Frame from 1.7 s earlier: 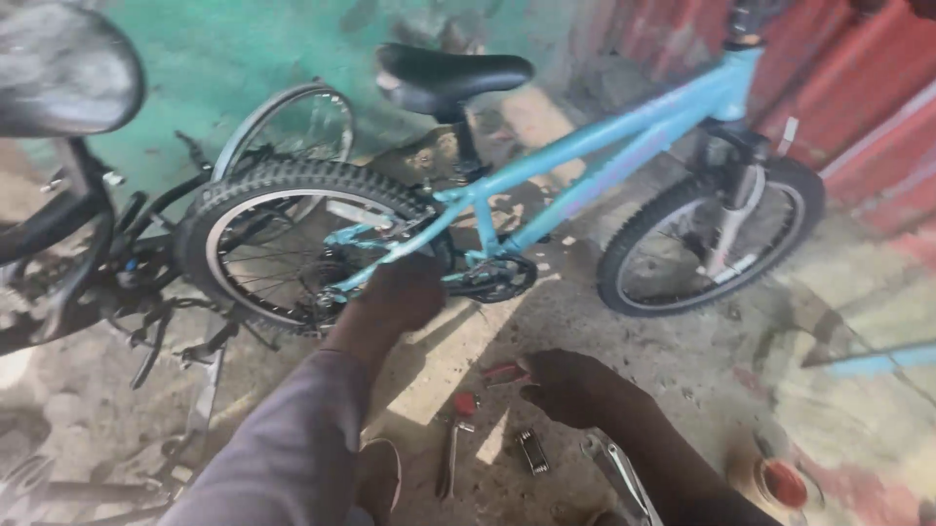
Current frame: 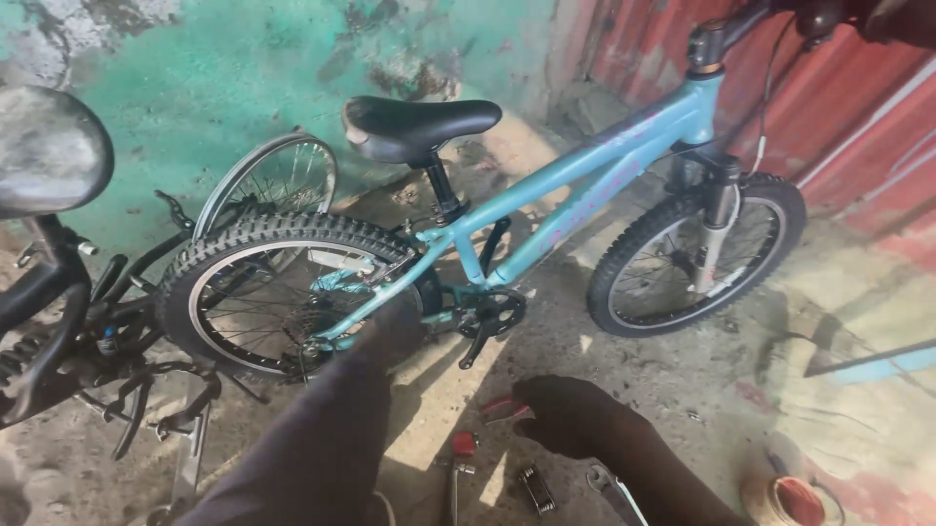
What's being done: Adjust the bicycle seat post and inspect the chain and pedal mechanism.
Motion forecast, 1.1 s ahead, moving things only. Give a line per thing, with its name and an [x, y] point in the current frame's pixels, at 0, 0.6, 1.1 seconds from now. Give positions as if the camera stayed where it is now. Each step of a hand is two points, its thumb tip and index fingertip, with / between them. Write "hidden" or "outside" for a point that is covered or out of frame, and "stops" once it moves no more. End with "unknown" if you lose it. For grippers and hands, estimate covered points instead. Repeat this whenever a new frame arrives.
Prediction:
left hand: [405, 319]/[409, 325] [399, 370]/[392, 348] [273, 330]/[283, 330]
right hand: [521, 425]/[518, 411] [524, 336]/[499, 349] [505, 330]/[455, 317]

